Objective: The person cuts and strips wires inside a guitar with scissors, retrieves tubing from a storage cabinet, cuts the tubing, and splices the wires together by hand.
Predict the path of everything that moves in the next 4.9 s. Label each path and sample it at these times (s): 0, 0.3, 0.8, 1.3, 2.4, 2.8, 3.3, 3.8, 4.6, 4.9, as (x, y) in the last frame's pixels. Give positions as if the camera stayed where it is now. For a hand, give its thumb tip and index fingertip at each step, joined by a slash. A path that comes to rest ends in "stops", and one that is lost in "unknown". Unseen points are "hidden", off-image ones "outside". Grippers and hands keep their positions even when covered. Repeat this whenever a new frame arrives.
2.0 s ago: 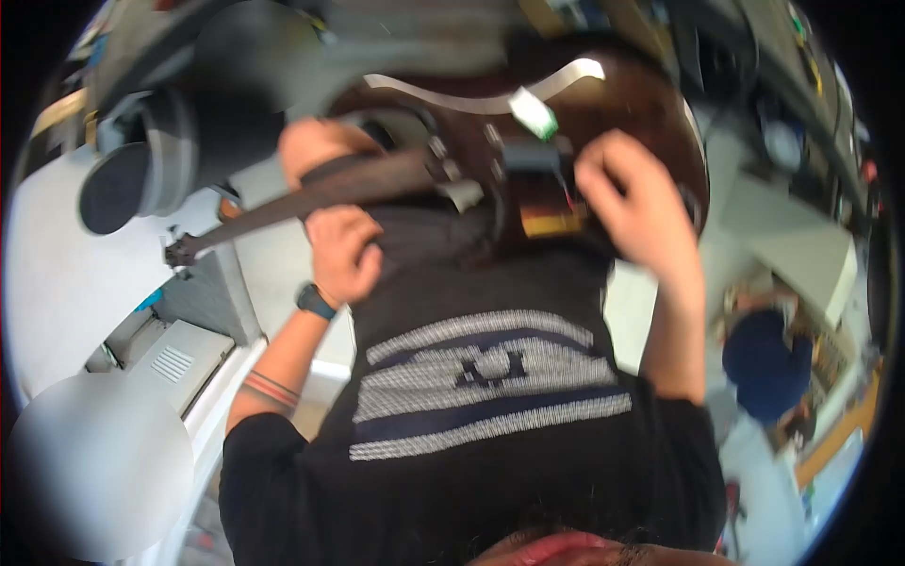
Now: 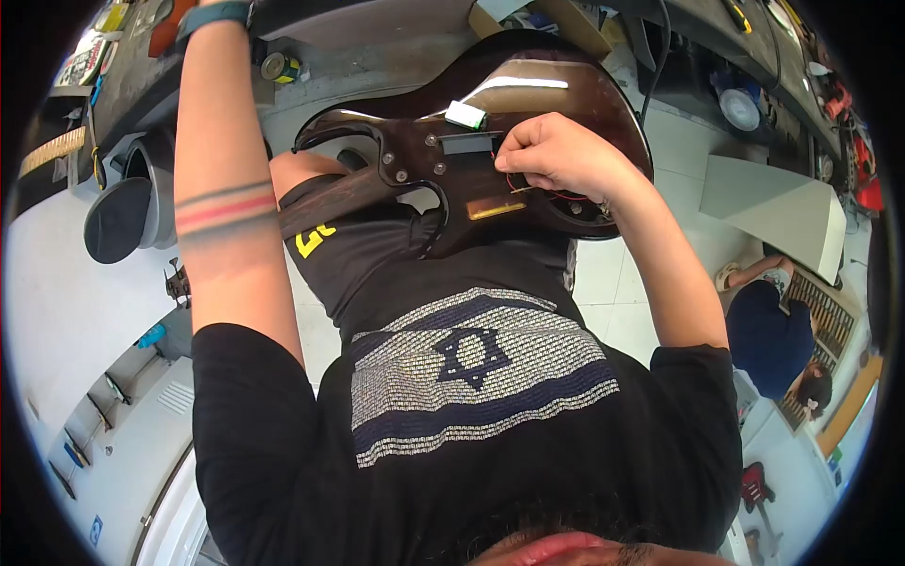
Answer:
yellow-handled scissors: hidden (300, 90) (433, 291) (419, 245) (477, 212) (477, 210) (470, 206) (471, 201) stops
black battery holder with battery and wires: hidden (470, 139) (465, 137) (477, 129) (510, 140) (512, 140) (516, 129) stops

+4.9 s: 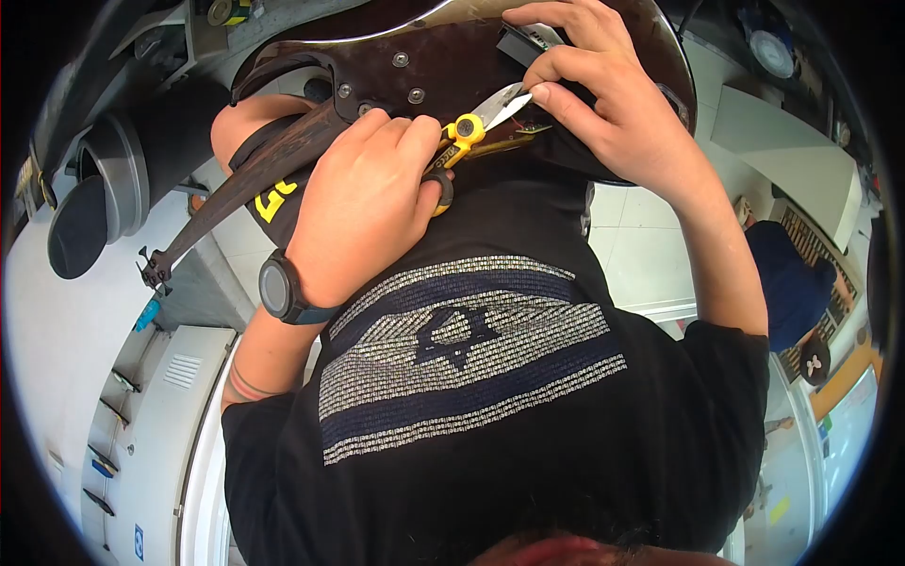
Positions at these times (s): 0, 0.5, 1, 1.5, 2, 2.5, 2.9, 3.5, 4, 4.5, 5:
black battery holder with battery and wires: (522, 44) (523, 46) (522, 46) (521, 41) (518, 42) (521, 41) (496, 27) (479, 27) (484, 26) (488, 38) (487, 44)
left hand: (428, 176)/(433, 143) (422, 175)/(430, 145) (416, 175)/(424, 143) (405, 175)/(417, 138) (419, 173)/(425, 141) (414, 167)/(421, 134) unknown
right hand: (546, 96)/(544, 90) (539, 96)/(539, 88) (538, 100)/(539, 91) (537, 96)/(537, 86) (533, 95)/(534, 88) (538, 95)/(537, 88) (556, 68)/(547, 46) (513, 89)/(527, 90) (538, 84)/(549, 85) (547, 97)/(553, 90) (550, 101)/(557, 94)

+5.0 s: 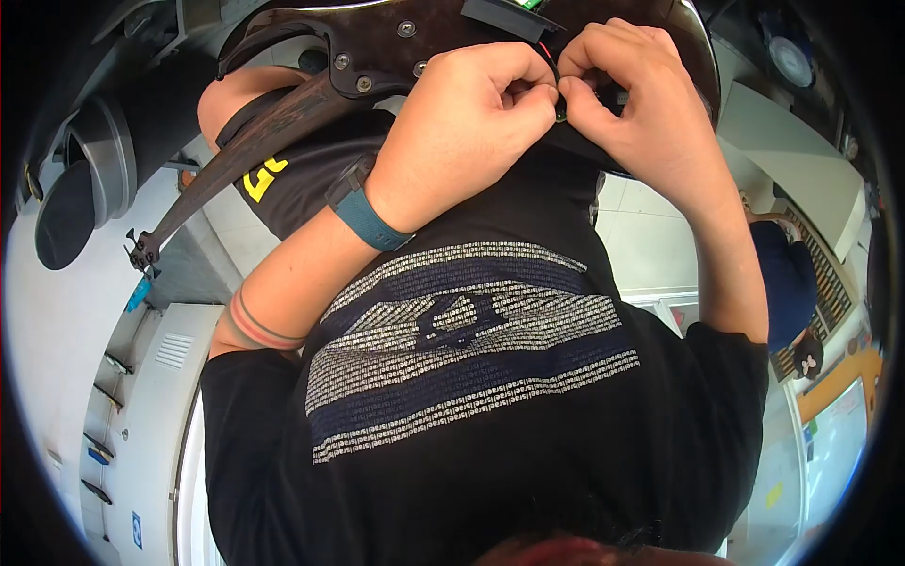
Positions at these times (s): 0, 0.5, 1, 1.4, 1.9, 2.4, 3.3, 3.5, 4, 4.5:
black battery holder with battery and wires: (509, 17) (507, 16) (504, 15) (497, 15) (492, 15) (491, 37) (502, 30) stops
left hand: (546, 98)/(548, 93) (544, 85)/(541, 80) (523, 88)/(523, 85) (520, 84)/(527, 75) (514, 74)/(516, 78) (512, 88)/(531, 63) (535, 100)/(535, 82) (538, 100)/(543, 81) (541, 92)/(544, 83) (536, 88)/(538, 80)
right hand: (576, 86)/(585, 79) (572, 87)/(580, 79) (561, 89)/(565, 81) (559, 89)/(568, 85) (547, 96)/(557, 87) (545, 106)/(556, 97) (579, 99)/(585, 97) (580, 100)/(586, 94) (598, 95)/(602, 91) (580, 85)/(589, 83)

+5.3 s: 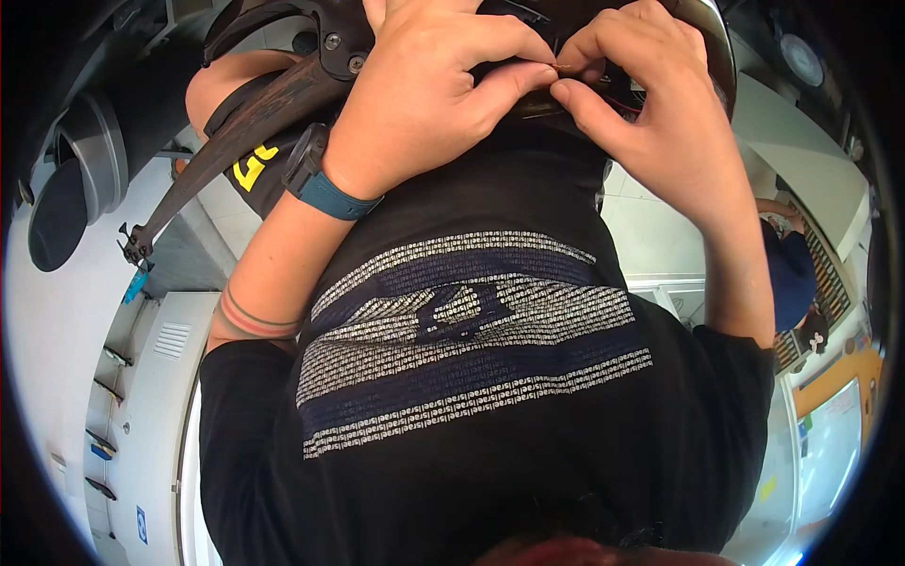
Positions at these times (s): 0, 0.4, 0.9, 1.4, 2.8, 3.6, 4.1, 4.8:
black battery holder with battery and wires: (512, 10) (500, 11) (487, 3) outside outside outside outside outside
left hand: (532, 66)/(535, 59) (531, 69)/(539, 64) (516, 59)/(524, 52) (508, 54)/(517, 37) (393, 38)/(396, 20) (396, 42)/(386, 32) (191, 62)/(201, 57) unknown
right hand: (574, 90)/(592, 80) (572, 90)/(586, 87) (566, 98)/(583, 92) (566, 90)/(591, 86) (458, 25)/outside (442, 36)/(433, 19) (483, 24)/outside (473, 17)/(502, 15)

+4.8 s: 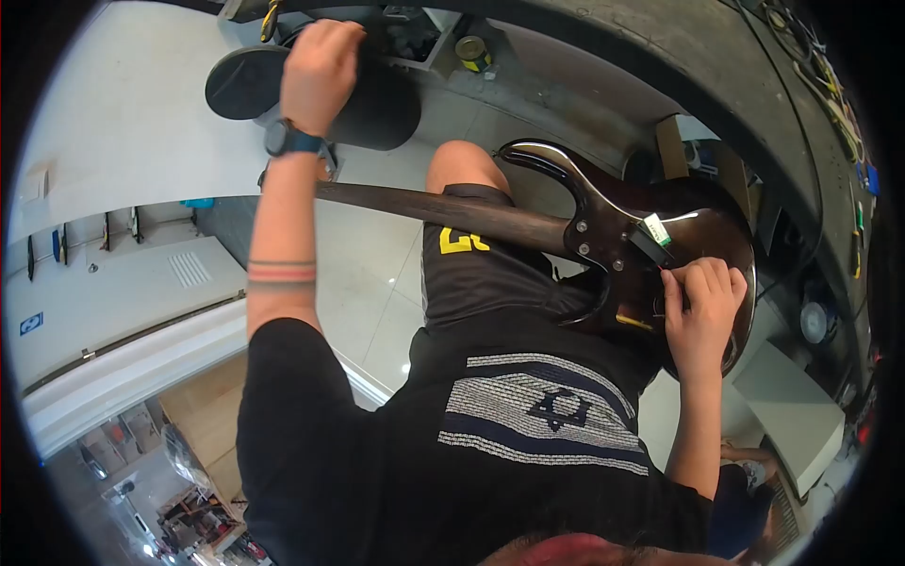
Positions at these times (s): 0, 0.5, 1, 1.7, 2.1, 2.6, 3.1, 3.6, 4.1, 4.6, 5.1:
left hand: (355, 37)/(356, 29) (648, 252)/(667, 239) (664, 282)/(665, 282) (669, 285)/(673, 283) (674, 282)/(678, 279) (672, 280)/(676, 277) (673, 277)/(675, 274) (655, 273)/(665, 272) (649, 278)/(658, 277) (641, 269)/(654, 269) (644, 275)/(659, 283)
right hand: (669, 275)/(680, 281) (675, 284)/(680, 285) (698, 299)/(700, 300) (684, 293)/(687, 297) (690, 291)/(692, 294) (680, 288)/(683, 289) (695, 289)/(693, 300) (686, 290)/(691, 272) (691, 275)/(694, 263) (677, 280)/(681, 281) (678, 278)/(682, 279)

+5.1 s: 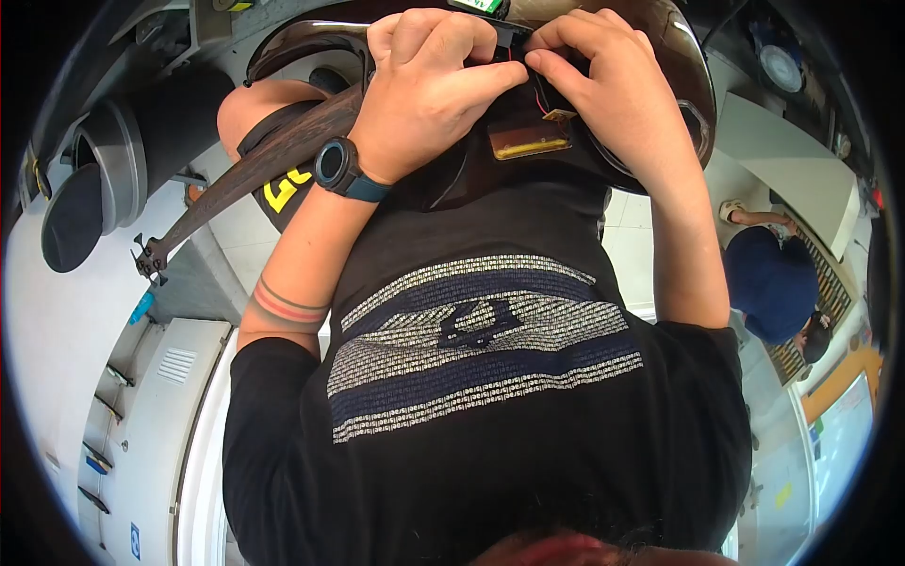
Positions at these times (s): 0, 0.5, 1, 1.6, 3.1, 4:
black battery holder with battery and wires: (496, 25) (493, 23) (493, 35) (472, 48) (495, 36) (480, 36)
left hand: (495, 82)/(523, 81) (494, 81)/(516, 74) (492, 88)/(501, 76) (468, 107)/(469, 96) unknown
right hand: (543, 58)/(553, 57) (567, 67)/(561, 32) (519, 84)/(518, 71) (518, 100)/(521, 86) (546, 60)/(545, 49) (515, 78)/(519, 66)

